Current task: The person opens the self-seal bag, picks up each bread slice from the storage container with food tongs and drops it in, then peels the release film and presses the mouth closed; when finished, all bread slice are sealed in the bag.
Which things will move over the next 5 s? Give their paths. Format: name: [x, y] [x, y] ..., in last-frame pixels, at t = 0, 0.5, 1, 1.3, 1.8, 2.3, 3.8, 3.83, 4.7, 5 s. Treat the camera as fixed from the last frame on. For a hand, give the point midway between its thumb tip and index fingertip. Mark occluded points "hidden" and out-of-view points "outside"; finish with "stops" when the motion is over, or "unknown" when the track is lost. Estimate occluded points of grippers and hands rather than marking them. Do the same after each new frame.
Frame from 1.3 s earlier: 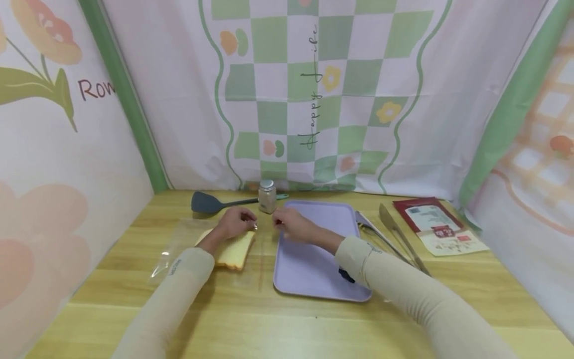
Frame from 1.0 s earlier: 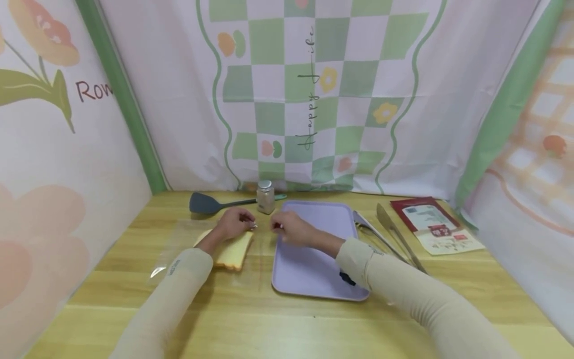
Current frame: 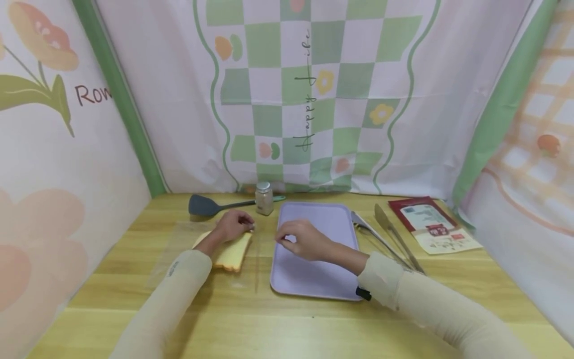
thin clear release film strip: [258, 256] [260, 257] [271, 263] [281, 268] [311, 273] hidden [379, 285] [380, 288] [384, 309] hidden
right hand: [289, 242] [301, 253] [322, 266] [337, 270] [369, 266] [422, 252] [388, 241] [387, 241] [329, 260] [309, 272]

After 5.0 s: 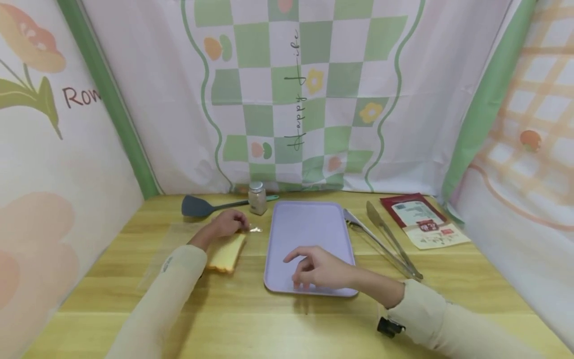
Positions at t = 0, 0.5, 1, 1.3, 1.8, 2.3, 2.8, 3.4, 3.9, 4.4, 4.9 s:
clear self-seal bag with bread slices: [215, 252] [216, 251] [216, 251] [216, 251] [218, 251] [240, 261] [265, 267] [289, 242] [303, 238] [300, 246] [304, 242]
left hand: [255, 227] [258, 226] [255, 225] [255, 224] [251, 222] [247, 216] [248, 227] [252, 211] [266, 204] [269, 205] [265, 208]
right hand: [302, 270] [272, 277] [252, 283] [245, 287] [256, 279] [295, 265] [319, 257] [351, 218] [365, 203] stops

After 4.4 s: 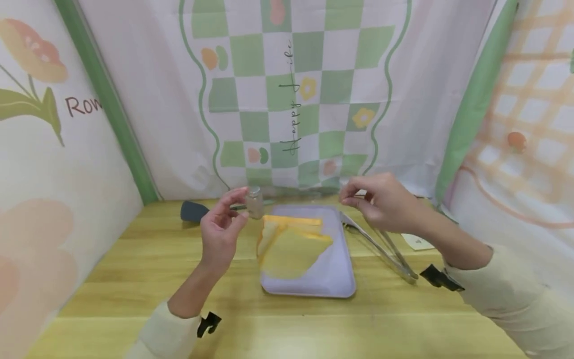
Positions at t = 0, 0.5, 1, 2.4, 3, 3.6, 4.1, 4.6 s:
clear self-seal bag with bread slices: [292, 244] [296, 240] [297, 246] [302, 251] [309, 254] stops
left hand: [263, 205] [258, 207] [258, 200] [260, 205] [260, 211] [263, 217] [265, 217] [260, 218]
right hand: [354, 201] [353, 198] [359, 186] [361, 200] [372, 198] [379, 201] stops

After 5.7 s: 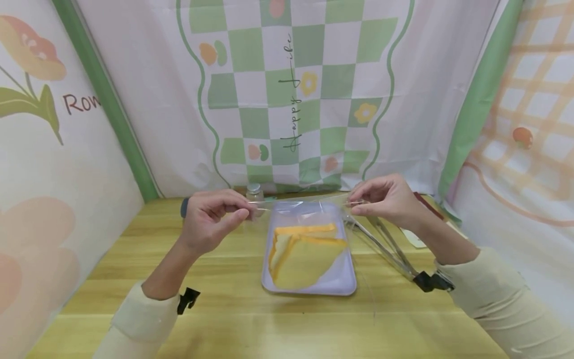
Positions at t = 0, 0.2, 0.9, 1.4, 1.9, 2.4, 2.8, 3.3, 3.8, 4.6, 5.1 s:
clear self-seal bag with bread slices: [304, 252] [304, 251] [304, 242] [304, 238] [303, 237] [302, 236] [300, 233] [281, 247] [278, 252] [275, 251] [271, 249]
left hand: [260, 212] [261, 210] [260, 207] [263, 206] [262, 202] [260, 198] [261, 194] [273, 199] [277, 201] [274, 195] [265, 196]
right hand: [364, 206] [363, 204] [366, 197] [363, 196] [353, 196] [359, 191] [355, 184] [335, 195] [279, 207] [285, 206] [297, 211]

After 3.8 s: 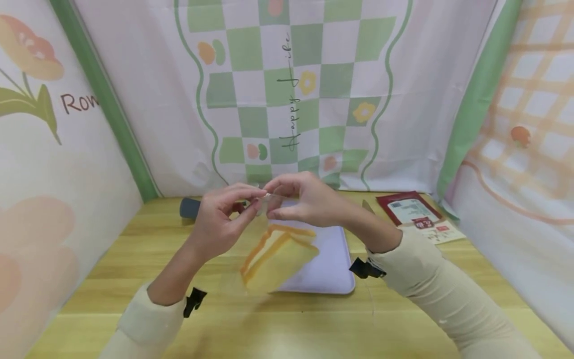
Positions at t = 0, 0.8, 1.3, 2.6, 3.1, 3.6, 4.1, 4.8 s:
clear self-seal bag with bread slices: [277, 251] [274, 250] [270, 248] [278, 247] [278, 245] [274, 233] [271, 227] [253, 234]
left hand: [275, 201] [273, 195] [263, 195] [261, 195] [254, 194] [238, 196] [238, 192] [215, 205]
right hand: [278, 206] [283, 205] [296, 211] [334, 208] [343, 204] [348, 196] [333, 188] [303, 200]

